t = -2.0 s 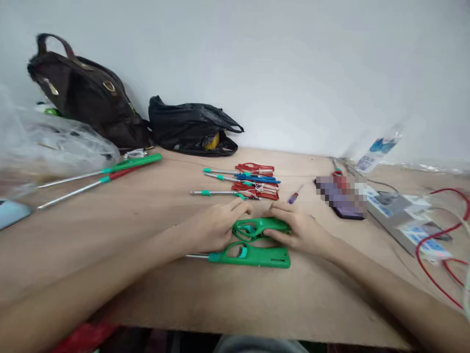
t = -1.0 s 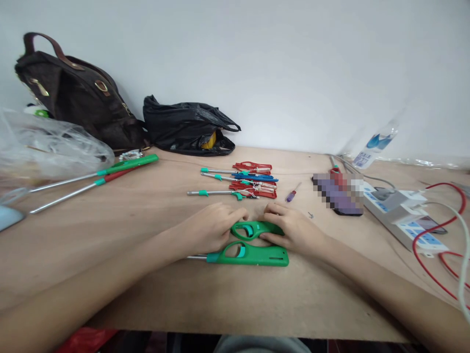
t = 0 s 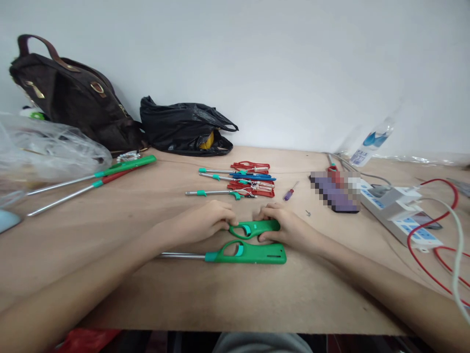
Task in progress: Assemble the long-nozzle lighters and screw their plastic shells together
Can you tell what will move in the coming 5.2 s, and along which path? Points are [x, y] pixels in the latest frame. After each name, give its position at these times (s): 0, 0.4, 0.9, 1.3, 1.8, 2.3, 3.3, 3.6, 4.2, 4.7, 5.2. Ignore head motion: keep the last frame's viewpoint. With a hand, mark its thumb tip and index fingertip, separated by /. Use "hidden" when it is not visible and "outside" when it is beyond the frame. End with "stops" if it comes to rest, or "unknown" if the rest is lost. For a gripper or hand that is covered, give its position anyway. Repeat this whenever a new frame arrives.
green long-nozzle lighter: [248, 229] [249, 226] [248, 215] [252, 222] [259, 215] [250, 221] [248, 204] [251, 218] [247, 224] [243, 223] [249, 222]
left hand: [230, 224]/[228, 234] [230, 220]/[238, 223] [222, 213]/[237, 217] [243, 224]/[246, 224] [236, 218]/[234, 205] [239, 219]/[227, 223] [234, 203]/[232, 204] [245, 221]/[254, 215] [243, 228]/[253, 219] [247, 233]/[260, 228] [244, 226]/[249, 229]
right hand: [260, 237]/[257, 225] [264, 234]/[262, 221] [268, 221]/[263, 217] [254, 229]/[256, 228] [259, 219]/[263, 221] [259, 224]/[263, 226] [271, 214]/[271, 213] [258, 223]/[256, 216] [308, 211]/[310, 213] [293, 199]/[295, 202] [258, 215]/[261, 219]

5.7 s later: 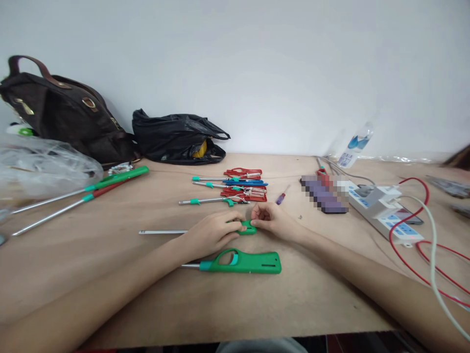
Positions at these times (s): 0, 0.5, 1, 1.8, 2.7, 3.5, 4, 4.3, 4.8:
green long-nozzle lighter: [244, 228] [243, 227] [243, 227] [243, 229] [212, 228] stops
green long-nozzle lighter: [219, 263] [219, 263] [219, 263] [219, 263] [237, 259] [239, 243] stops
small purple-handled screwdriver: [281, 197] [279, 202] [274, 192] [259, 196] [256, 204] [258, 205] [260, 207] stops
left hand: [238, 234]/[243, 235] [238, 233]/[243, 235] [239, 233]/[244, 234] [239, 233]/[243, 236] [255, 271]/[252, 233] [237, 252]/[253, 233] stops
right hand: [249, 224]/[254, 223] [282, 200]/[276, 200] [280, 186]/[277, 186] [256, 197]/[253, 188] [250, 191]/[258, 194] [250, 195]/[260, 194] [250, 194]/[257, 194] [253, 195]/[264, 197] [254, 195]/[259, 196]

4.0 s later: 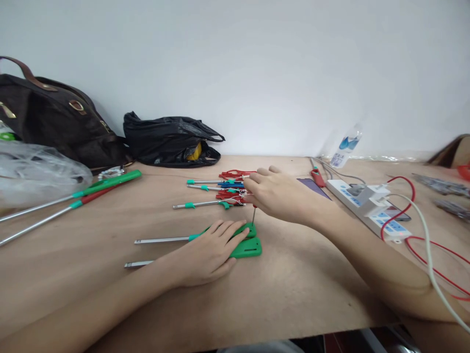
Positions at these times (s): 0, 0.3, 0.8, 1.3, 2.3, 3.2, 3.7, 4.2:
right hand: [246, 197]/[253, 196] [249, 197]/[260, 199] [249, 198]/[254, 198] [248, 200]/[246, 198] [261, 197]/[249, 200] [254, 199]/[258, 202] [252, 196]/[262, 201] [253, 201]/[259, 202]

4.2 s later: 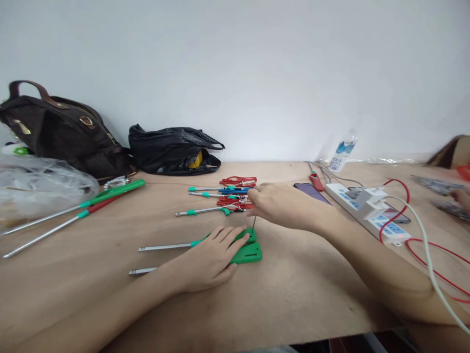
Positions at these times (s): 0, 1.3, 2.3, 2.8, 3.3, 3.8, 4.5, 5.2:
green long-nozzle lighter: [207, 238] [207, 236] [207, 237] [210, 239] [217, 252] [218, 250] [224, 250] [224, 250]
green long-nozzle lighter: [236, 255] [237, 252] [238, 253] [240, 256] [251, 275] [250, 273] [221, 273] [221, 273]
small purple-handled screwdriver: [255, 218] [255, 217] [255, 222] [272, 175] [272, 196] hidden hidden hidden
metal lighter nozzle with wires: [198, 212] [198, 212] [198, 212] [198, 212] [198, 212] [198, 212] [208, 208] [208, 195]
left hand: [234, 264]/[251, 241] [234, 263]/[251, 241] [234, 261]/[251, 239] [235, 266]/[254, 243] [251, 285]/[270, 258] [252, 285]/[271, 255] [208, 212]/[214, 207] [209, 197]/[213, 197]
right hand: [253, 207]/[258, 207] [255, 204]/[261, 210] [248, 208]/[257, 211] [271, 170]/[278, 170] [278, 200]/[279, 201] [256, 207]/[255, 203] [259, 200]/[256, 202] [261, 210]/[259, 211]

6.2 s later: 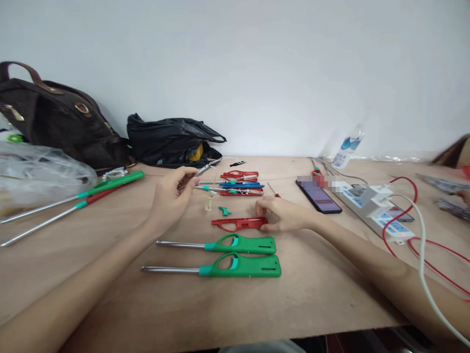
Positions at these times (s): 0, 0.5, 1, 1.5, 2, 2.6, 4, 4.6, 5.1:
metal lighter nozzle with wires: [202, 171] [208, 179] [213, 185] [212, 201] [212, 211] [207, 221] [209, 223] [212, 222] [218, 222]
left hand: [199, 179]/[201, 176] [205, 184]/[208, 181] [210, 191]/[211, 187] [209, 204]/[213, 202] [208, 210]/[213, 213] [207, 221]/[209, 225] [207, 223]/[215, 225] [213, 222]/[221, 224] [214, 222]/[218, 230]
right hand: [265, 226]/[263, 217] [230, 204]/[230, 203] [244, 204]/[244, 206] [257, 203]/[255, 203] [254, 210]/[254, 210] [252, 222]/[250, 224] stops

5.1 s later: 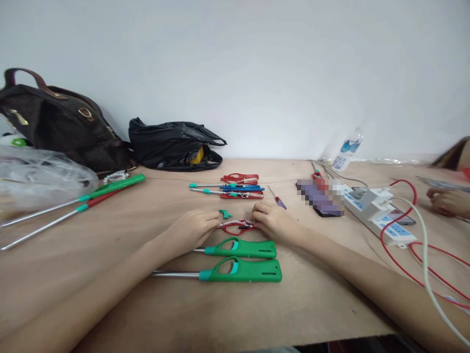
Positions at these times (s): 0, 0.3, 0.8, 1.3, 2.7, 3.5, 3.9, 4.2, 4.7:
metal lighter nozzle with wires: [219, 226] [220, 225] [221, 223] hidden [188, 226] [189, 226] [188, 227] [180, 227] hidden
left hand: [214, 225]/[218, 233] [217, 224]/[220, 231] [218, 221]/[222, 224] [231, 217]/[231, 220] [240, 221]/[242, 222] [240, 219]/[242, 224] [241, 219]/[242, 224] [238, 221]/[240, 226] [228, 220]/[230, 227]

